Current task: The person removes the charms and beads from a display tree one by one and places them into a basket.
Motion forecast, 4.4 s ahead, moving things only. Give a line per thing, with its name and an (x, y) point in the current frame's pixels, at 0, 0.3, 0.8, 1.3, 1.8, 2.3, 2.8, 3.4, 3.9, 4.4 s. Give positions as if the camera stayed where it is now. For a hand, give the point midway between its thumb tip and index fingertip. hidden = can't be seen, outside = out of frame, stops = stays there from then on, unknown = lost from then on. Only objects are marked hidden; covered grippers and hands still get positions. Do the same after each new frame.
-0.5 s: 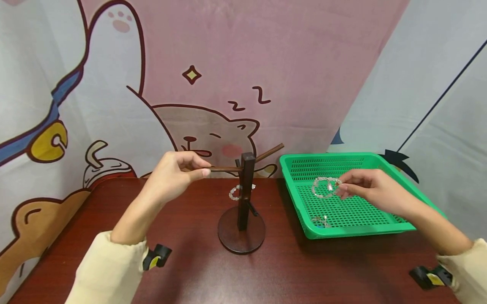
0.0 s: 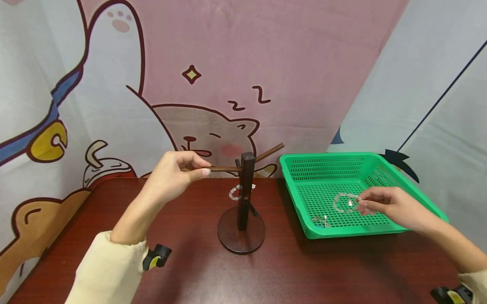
pale bead bracelet with small pendant: (346, 203) (351, 208) (352, 212) (331, 222) stops
right hand: (365, 205) (370, 210) (370, 213) (368, 206) (348, 196) (328, 189) (308, 182) (291, 171) (285, 152) (283, 150)

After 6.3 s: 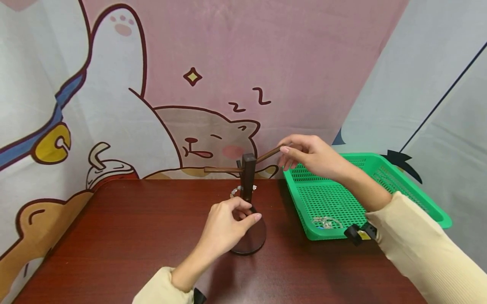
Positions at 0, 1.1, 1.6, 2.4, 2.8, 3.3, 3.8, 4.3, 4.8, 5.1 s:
pale bead bracelet with silver charm: (241, 192) (241, 192) (241, 192) (255, 204) (252, 204) (252, 203) (254, 204) (256, 200) (262, 197) (266, 193)
left hand: (261, 214) (243, 215) (233, 209) (225, 202) (222, 200) stops
right hand: (284, 152) (286, 175) (275, 190) (264, 207) (260, 211) (259, 212) (262, 210) (266, 205) (272, 200) (276, 197)

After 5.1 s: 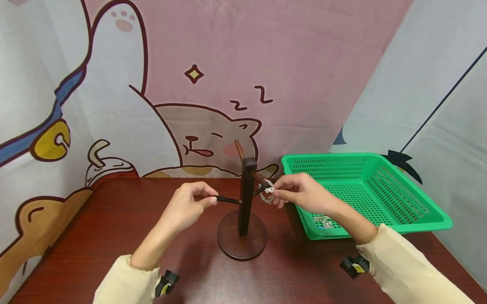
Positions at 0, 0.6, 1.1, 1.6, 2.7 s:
pale bead bracelet with silver charm: (268, 192) (272, 188) (276, 184) (288, 181) hidden
right hand: (278, 196) (283, 192) (289, 188) (302, 186) unknown

